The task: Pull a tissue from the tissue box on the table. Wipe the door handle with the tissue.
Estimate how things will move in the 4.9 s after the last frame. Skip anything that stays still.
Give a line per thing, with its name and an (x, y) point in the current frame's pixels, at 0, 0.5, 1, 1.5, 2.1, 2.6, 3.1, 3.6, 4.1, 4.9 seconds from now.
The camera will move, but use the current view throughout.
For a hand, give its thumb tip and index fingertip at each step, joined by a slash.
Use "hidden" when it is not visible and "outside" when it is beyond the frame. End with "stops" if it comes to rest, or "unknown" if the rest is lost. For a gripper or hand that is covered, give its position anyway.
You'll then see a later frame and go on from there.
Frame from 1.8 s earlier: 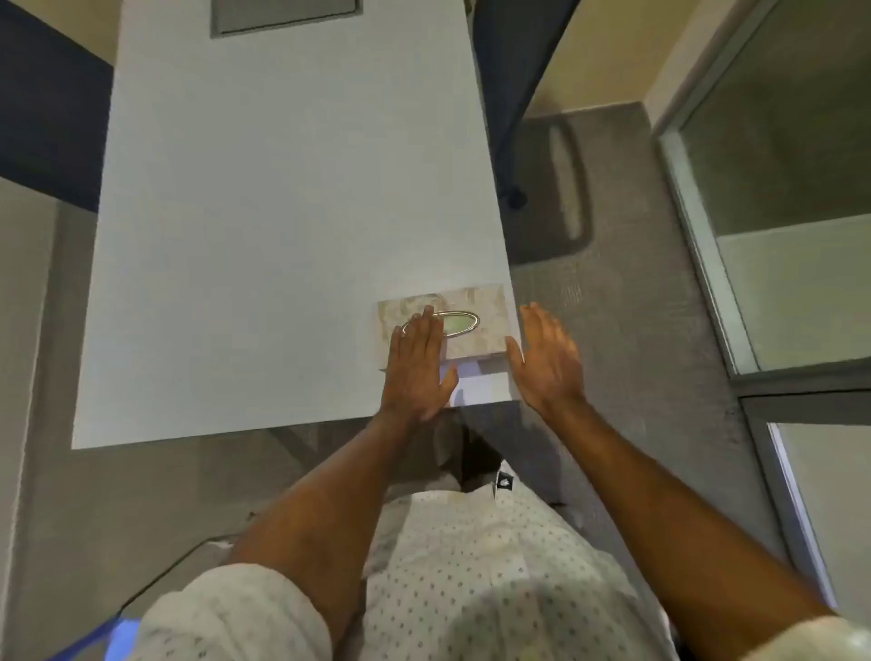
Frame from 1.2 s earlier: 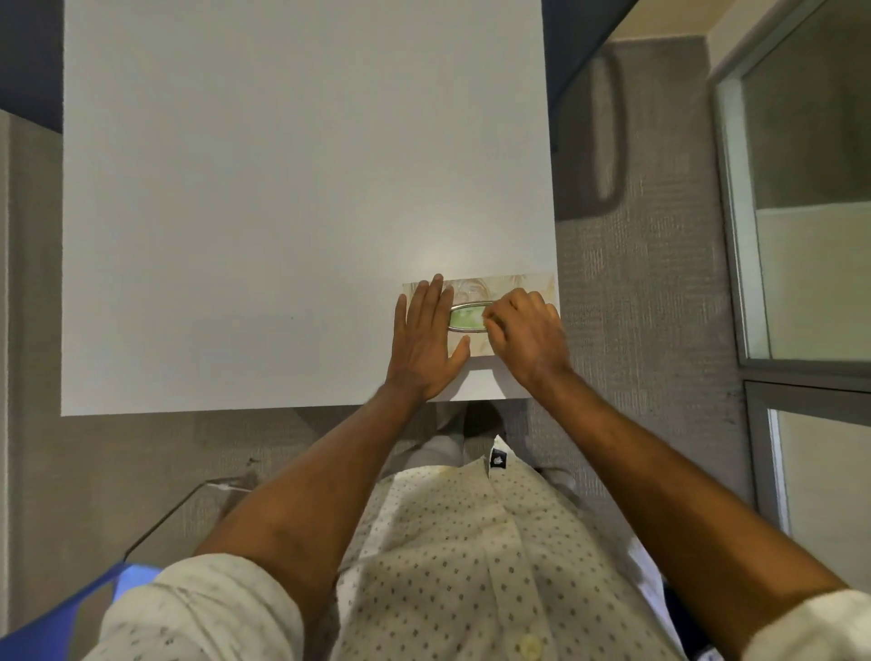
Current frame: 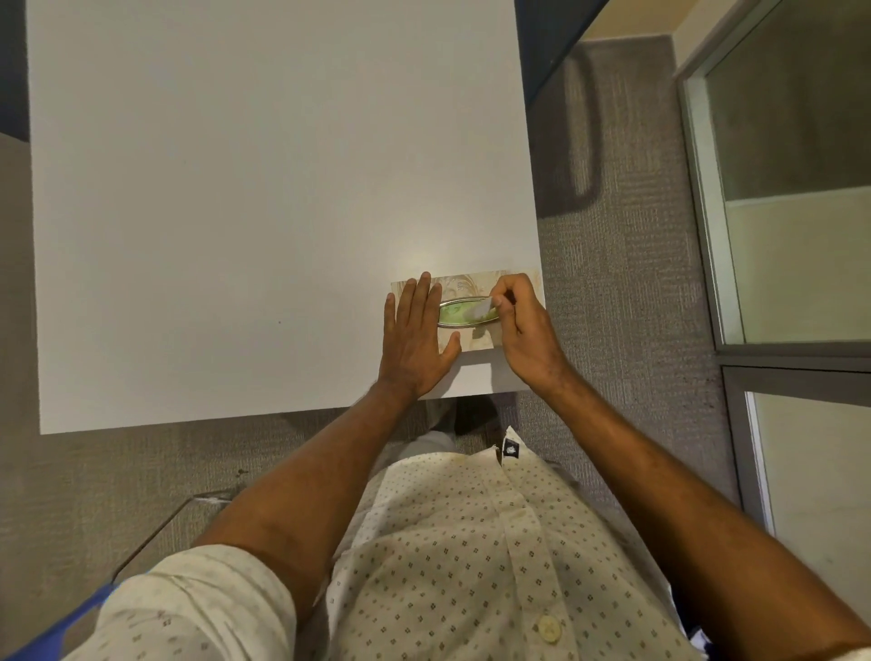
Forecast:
white tissue: (480, 308) (586, 283) outside outside outside outside outside outside outside outside
left hand: (456, 334)/(433, 286) (471, 325)/(449, 282) outside outside outside outside outside outside outside outside
right hand: (503, 296)/(494, 299) (645, 271)/(640, 265) outside outside outside outside outside outside outside outside

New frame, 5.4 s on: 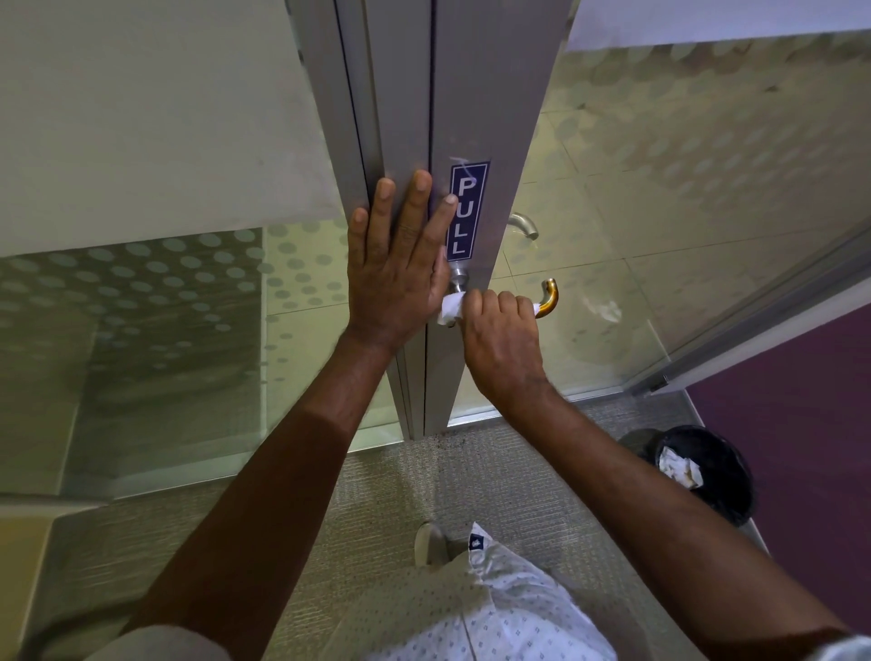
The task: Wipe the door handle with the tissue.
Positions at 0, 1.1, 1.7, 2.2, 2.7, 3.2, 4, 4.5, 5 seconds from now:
white tissue: (460, 307) (461, 309) (464, 317) (486, 326) (494, 324) (502, 321) (511, 318) (519, 319) (531, 299)
right hand: (475, 315)/(478, 310) (458, 306)/(489, 325) (470, 324)/(487, 316) (517, 320)/(501, 302) (502, 324)/(509, 309) (507, 323)/(517, 307) (518, 320)/(527, 309) (523, 320)/(535, 307) (532, 278)/(547, 303)

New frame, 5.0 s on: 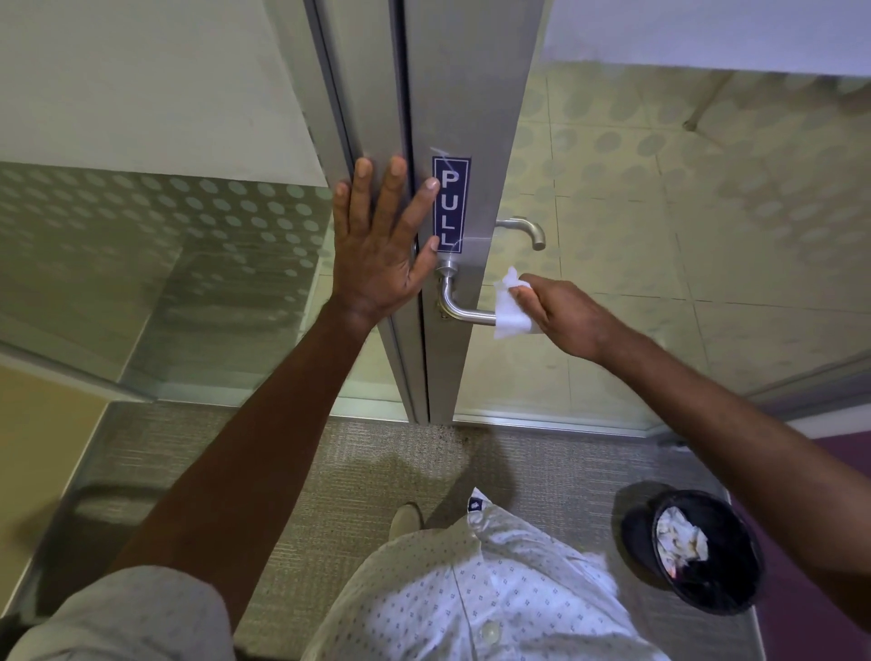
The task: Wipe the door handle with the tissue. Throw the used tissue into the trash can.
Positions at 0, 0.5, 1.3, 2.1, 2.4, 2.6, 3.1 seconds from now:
white tissue: (513, 307) (534, 319) (539, 372) (747, 478) (835, 557) (826, 563) (784, 566)
left hand: (432, 226)/(418, 165) (430, 225)/(415, 163) (444, 236)/(425, 176) (697, 446)/(729, 421) (760, 505)/(785, 486) (773, 523)/(791, 502) (741, 524)/(751, 503)
right hand: (518, 286)/(530, 314) (548, 302)/(515, 312) (554, 370)/(539, 388) (741, 504)/(737, 487) (830, 572)/(831, 555) (831, 582)/(840, 573) (804, 589)/(796, 577)

